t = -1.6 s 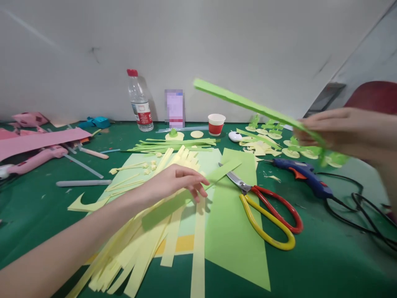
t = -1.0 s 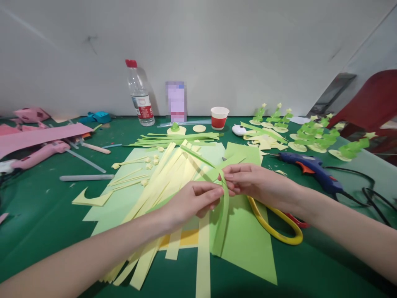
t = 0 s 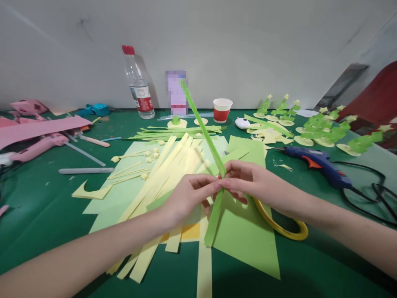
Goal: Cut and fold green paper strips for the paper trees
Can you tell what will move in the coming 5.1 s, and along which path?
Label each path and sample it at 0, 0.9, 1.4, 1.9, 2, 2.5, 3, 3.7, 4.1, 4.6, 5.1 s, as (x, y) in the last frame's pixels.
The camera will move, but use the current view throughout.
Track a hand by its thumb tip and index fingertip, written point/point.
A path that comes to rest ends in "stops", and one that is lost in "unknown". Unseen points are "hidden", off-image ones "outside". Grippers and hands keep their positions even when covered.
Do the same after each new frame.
creased green paper strip: (221, 170) (222, 191) (217, 185) (220, 187) (219, 186) (222, 188) (224, 194) (221, 189) (220, 182) (223, 178) (214, 176)
left hand: (227, 185)/(226, 196) (223, 191)/(216, 211) (217, 178)/(217, 194) (221, 184)/(214, 202) (220, 184)/(215, 202) (223, 197)/(214, 216) (225, 202)/(216, 224) (229, 203)/(221, 220) (223, 198)/(210, 216) (224, 193)/(216, 217) (219, 185)/(216, 210)
right hand: (214, 187)/(222, 183) (220, 194)/(234, 208) (222, 194)/(231, 205) (216, 201)/(233, 211) (217, 200)/(237, 212) (218, 197)/(239, 210) (223, 200)/(247, 213) (223, 191)/(240, 207) (219, 193)/(235, 205) (223, 193)/(239, 204) (224, 184)/(236, 198)

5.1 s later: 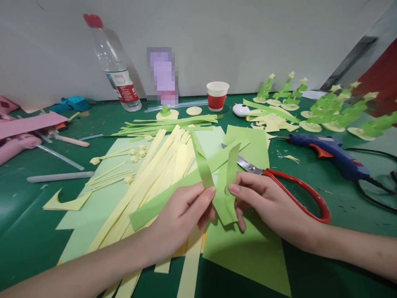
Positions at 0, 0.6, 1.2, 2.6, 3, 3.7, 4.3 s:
creased green paper strip: (208, 178) (214, 178) (221, 172) (241, 161) (233, 172) (221, 158) (212, 195)
left hand: (215, 190)/(212, 222) (218, 194)/(206, 221) (219, 193)/(208, 216) (220, 205)/(210, 239) (209, 201)/(183, 239) (244, 205)/(219, 149) (228, 182)/(226, 203)
right hand: (221, 188)/(237, 205) (218, 210)/(234, 219) (213, 216)/(234, 222) (263, 102)/(266, 109) (245, 164)/(227, 176) (220, 42)/(213, 70) (219, 187)/(229, 183)

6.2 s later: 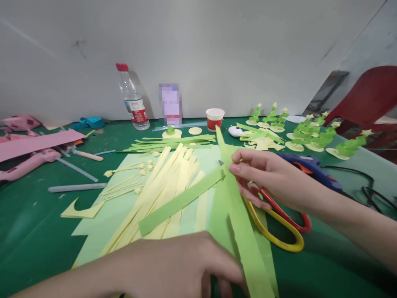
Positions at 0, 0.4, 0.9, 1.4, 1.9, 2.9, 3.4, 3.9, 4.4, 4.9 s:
creased green paper strip: (239, 211) (229, 225) (227, 227) (225, 221) (220, 221) (229, 215) (234, 224) (234, 226) (229, 222) (227, 222)
right hand: (224, 169)/(238, 178) (214, 199)/(233, 204) (218, 213)/(243, 224) (216, 215)/(243, 226) (208, 205)/(234, 217) (216, 191)/(237, 210) (211, 199)/(234, 218) (220, 195)/(243, 217) (217, 199)/(230, 221) (218, 198)/(243, 220)

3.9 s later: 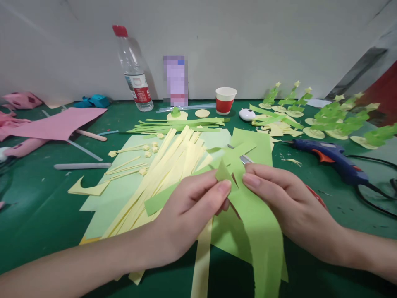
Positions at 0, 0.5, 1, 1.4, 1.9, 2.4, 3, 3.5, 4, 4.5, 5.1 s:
creased green paper strip: (253, 211) (246, 207) (243, 206) (242, 206) (240, 201) (235, 188) (242, 194) (235, 186) (233, 180) (230, 179) (230, 178)
left hand: (228, 182)/(219, 214) (233, 188)/(225, 214) (231, 185)/(222, 215) (227, 178)/(221, 206) (229, 181)/(225, 210) (230, 179)/(226, 211) (230, 181)/(226, 208) (225, 174)/(224, 202) (229, 187)/(226, 218) (225, 177)/(222, 206) (224, 178)/(222, 211)
right hand: (236, 177)/(263, 202) (231, 180)/(247, 206) (233, 180)/(262, 205) (231, 177)/(254, 202) (231, 174)/(249, 198) (231, 177)/(250, 199) (233, 174)/(247, 194) (229, 171)/(244, 192) (233, 176)/(253, 202) (232, 176)/(246, 197) (234, 175)/(243, 194)

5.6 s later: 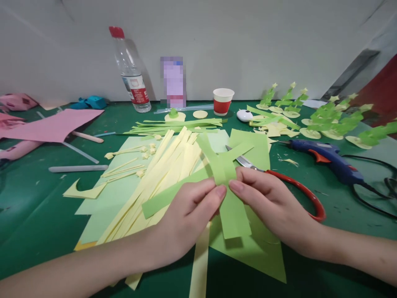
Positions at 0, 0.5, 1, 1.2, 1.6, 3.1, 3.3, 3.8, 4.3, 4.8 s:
creased green paper strip: (225, 175) (223, 168) (218, 168) (215, 167) (201, 153) (129, 76) (164, 83) (277, 95) (276, 113) hidden
wide flat green paper strip: (181, 184) (181, 184) (181, 184) (181, 184) (181, 184) (181, 184) (181, 184) (214, 164) (214, 165) (228, 190)
left hand: (224, 186)/(210, 215) (226, 182)/(215, 209) (220, 177)/(214, 203) (221, 180)/(214, 210) (211, 166)/(225, 191) (140, 94)/(139, 109) (168, 106)/(164, 123) (217, 177)/(210, 169) (208, 174)/(213, 164) (261, 192)/(260, 210)
right hand: (226, 182)/(249, 203) (225, 183)/(243, 200) (221, 186)/(233, 203) (224, 186)/(236, 202) (224, 177)/(235, 190) (193, 112)/(191, 118) (192, 102)/(187, 120) (267, 89)/(263, 95) (240, 144)/(236, 139) (258, 141)/(255, 141)

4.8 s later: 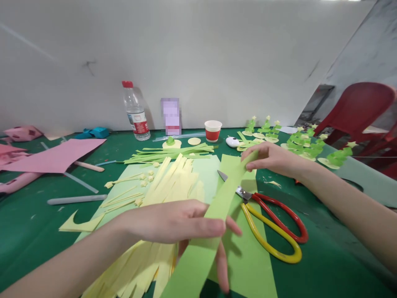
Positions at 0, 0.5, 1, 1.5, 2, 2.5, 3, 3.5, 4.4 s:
wide flat green paper strip: (216, 217) (194, 237) (195, 235) (204, 239) (199, 257) (204, 249) (214, 250) (209, 239) (206, 264)
left hand: (237, 218)/(245, 233) (236, 200)/(245, 201) (235, 200)/(239, 211) (233, 207)/(241, 210) (232, 213)/(232, 227) (235, 207)/(240, 221) (238, 222)/(237, 237) (232, 214)/(229, 221) (227, 230)/(226, 243)
right hand: (241, 170)/(240, 170) (228, 202)/(225, 206) (233, 200)/(240, 204) (233, 206)/(238, 219) (234, 216)/(234, 229) (237, 205)/(244, 220) (238, 216)/(250, 229) (234, 200)/(249, 207) (233, 224)/(231, 227)

